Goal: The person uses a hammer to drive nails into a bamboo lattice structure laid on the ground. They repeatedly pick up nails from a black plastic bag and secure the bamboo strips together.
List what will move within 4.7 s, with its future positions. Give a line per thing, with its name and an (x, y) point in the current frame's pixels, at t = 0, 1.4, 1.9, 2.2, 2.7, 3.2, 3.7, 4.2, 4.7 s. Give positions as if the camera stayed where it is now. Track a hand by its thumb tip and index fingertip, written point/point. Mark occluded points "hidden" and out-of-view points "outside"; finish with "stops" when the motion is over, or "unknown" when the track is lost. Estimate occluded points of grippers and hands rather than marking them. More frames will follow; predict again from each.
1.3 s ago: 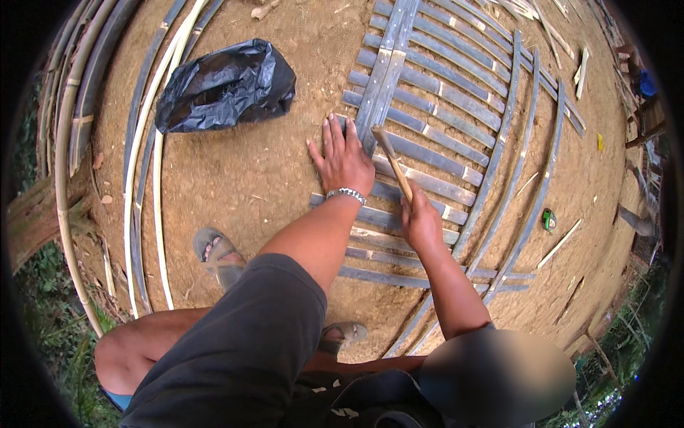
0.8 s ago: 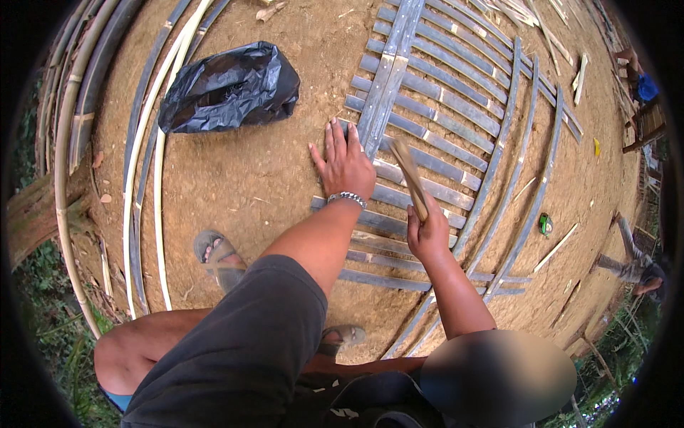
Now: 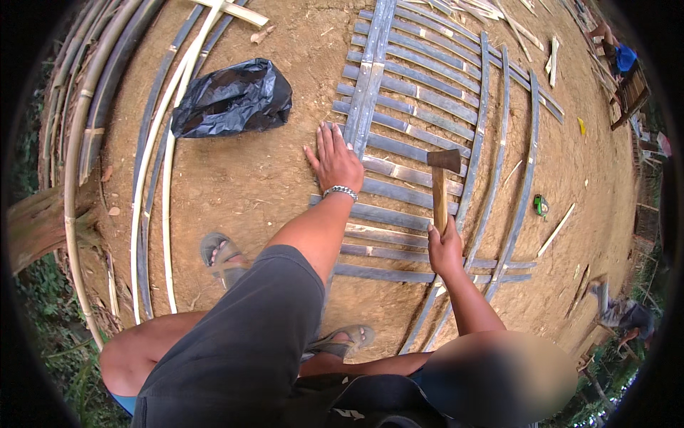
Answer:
wooden-handled hatchet hammer: (440, 188) (408, 208) (402, 209) (401, 212) (392, 217) (392, 180) (383, 161) stops
small metal nail: hidden hidden (347, 155) (343, 130) (350, 133) (350, 135) stops
left hand: (347, 145)/(334, 126) (254, 82)/(246, 71) (348, 151)/(347, 143) (346, 133)/(342, 128) (348, 135)/(343, 134) (350, 137)/(345, 136) (352, 141)/(348, 139) stops
right hand: (429, 225)/(438, 212) (393, 249)/(401, 234) (386, 252)/(397, 235) (384, 255)/(394, 240) (375, 260)/(384, 246) (377, 223)/(389, 208) (384, 205)/(395, 185) (390, 195)/(393, 172) (393, 196)/(395, 173)

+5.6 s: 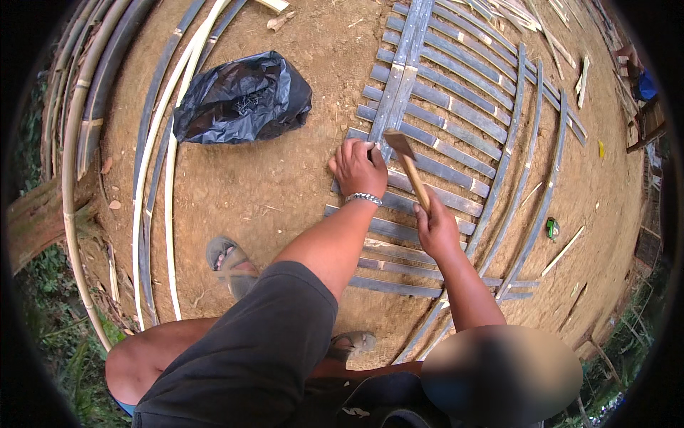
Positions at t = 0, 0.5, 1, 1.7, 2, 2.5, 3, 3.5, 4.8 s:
wooden-handled hatchet hammer: (409, 168) (410, 164) (412, 170) (418, 173) (403, 169) (402, 171) (444, 177) (494, 266) (460, 258)
left hand: (375, 150)/(369, 146) (358, 157)/(344, 131) (359, 163)/(344, 135) (359, 160)/(347, 135) (361, 161)/(348, 136) (362, 160)/(350, 134) (360, 155)/(346, 132) (255, 90)/(254, 80) (346, 171)/(339, 167)
right hand: (417, 208)/(423, 184) (417, 208)/(425, 184) (414, 207)/(420, 181) (416, 210)/(423, 184) (415, 207)/(420, 182) (416, 203)/(420, 179) (442, 221)/(450, 200) (470, 308)/(476, 296) (437, 301)/(445, 283)

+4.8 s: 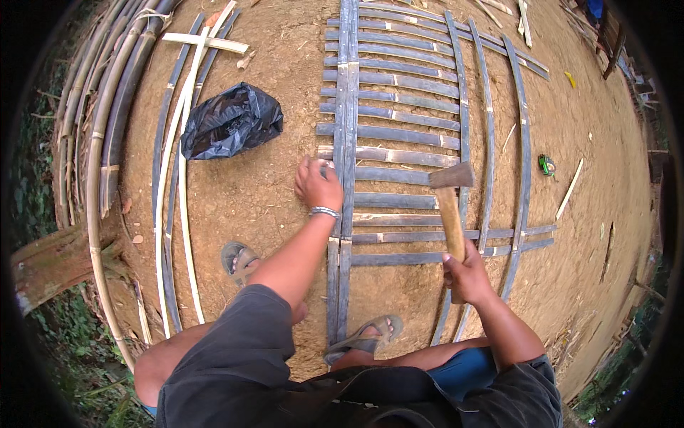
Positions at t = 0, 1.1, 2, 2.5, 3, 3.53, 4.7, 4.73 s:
wooden-handled hatchet hammer: (450, 209) (387, 180) (367, 180) (397, 187) (427, 202) (395, 207) (384, 167) (383, 168)
small metal nail: (329, 164) (334, 167) (335, 162) (341, 156) (345, 155) (347, 152) stops
left hand: (326, 164)/(320, 163) (337, 170)/(330, 171) (333, 163)/(327, 167) (342, 159)/(337, 161) (346, 160)/(340, 159) (348, 156)/(343, 156) stops
right hand: (442, 256)/(446, 239) (391, 216)/(399, 199) (376, 219)/(382, 203) (400, 229)/(406, 211) (424, 238)/(430, 225) (400, 243)/(406, 225) (394, 200)/(393, 174) (394, 201)/(393, 176)

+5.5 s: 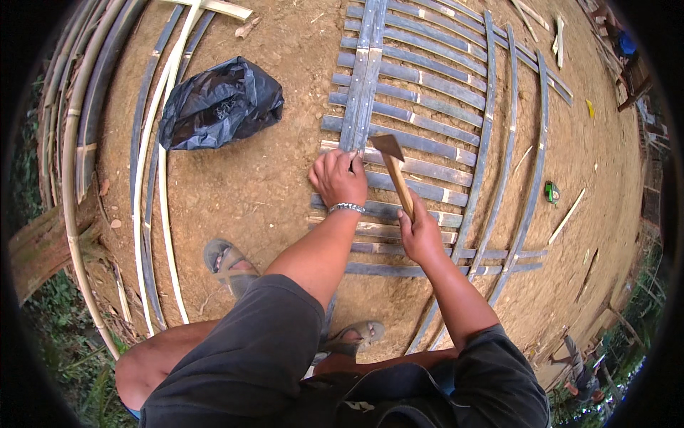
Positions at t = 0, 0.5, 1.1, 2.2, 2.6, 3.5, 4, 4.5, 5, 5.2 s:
wooden-handled hatchet hammer: (395, 173) (407, 174) (395, 183) (417, 201) (382, 177) (416, 177) (426, 186) stops
left hand: (355, 159)/(351, 156) (332, 152)/(317, 145) (330, 159)/(319, 151) (332, 157)/(320, 148) (333, 159)/(321, 150) (335, 156)/(322, 146) (241, 99)/(235, 94) (232, 102)/(228, 97) (294, 136)/(289, 131) (333, 176)/(333, 168)
right hand: (400, 213)/(406, 187) (406, 218)/(416, 193) (403, 223)/(407, 193) (404, 220)/(406, 191) (407, 214)/(406, 187) (421, 219)/(425, 193) (416, 224)/(425, 210) stops

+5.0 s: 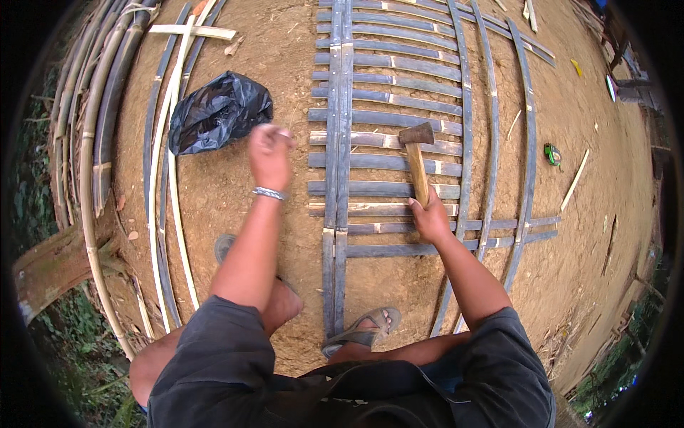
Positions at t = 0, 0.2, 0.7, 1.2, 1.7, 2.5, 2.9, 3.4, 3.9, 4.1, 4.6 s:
wooden-handled hatchet hammer: (418, 163) (418, 163) (417, 164) (394, 171) (373, 163) (362, 153) (367, 146) (364, 152) (384, 141) (372, 149) (381, 147)
small metal nail: hidden (329, 170) (316, 139) (331, 138) (332, 136) (332, 138) (331, 137) (332, 138) (329, 138) (329, 138) hidden
left hand: (283, 131)/(278, 127) (324, 163)/(324, 157) (321, 138)/(318, 141) (334, 143)/(331, 142) (335, 142)/(333, 141) (336, 146)/(334, 143) (336, 146)/(334, 142) (336, 145)/(334, 144) (328, 149)/(312, 141) stops

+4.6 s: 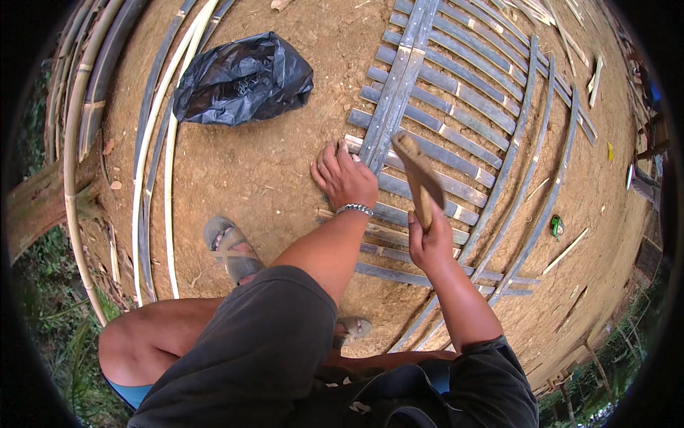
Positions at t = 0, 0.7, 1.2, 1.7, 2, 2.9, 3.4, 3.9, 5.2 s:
wooden-handled hatchet hammer: (418, 180) (443, 193) (389, 173) (433, 204) (393, 170) (463, 194) (465, 219) (478, 234) (419, 212)
small metal nail: hidden hidden hidden hidden hidden hidden hidden (283, 102) (362, 173)
left hand: (356, 158)/(343, 141) (357, 160)/(342, 142) (358, 161)/(344, 143) (357, 157)/(343, 142) (358, 159)/(342, 145) (249, 76)/(253, 69) (239, 77)/(248, 64) (287, 101)/(280, 99) (365, 173)/(357, 172)
right hand: (409, 216)/(416, 188) (410, 218)/(421, 192) (403, 213)/(408, 192) (403, 214)/(410, 192) (409, 209)/(414, 190) (433, 223)/(440, 218) (441, 258)/(450, 246) (451, 262)/(458, 253) (411, 251)/(422, 234)

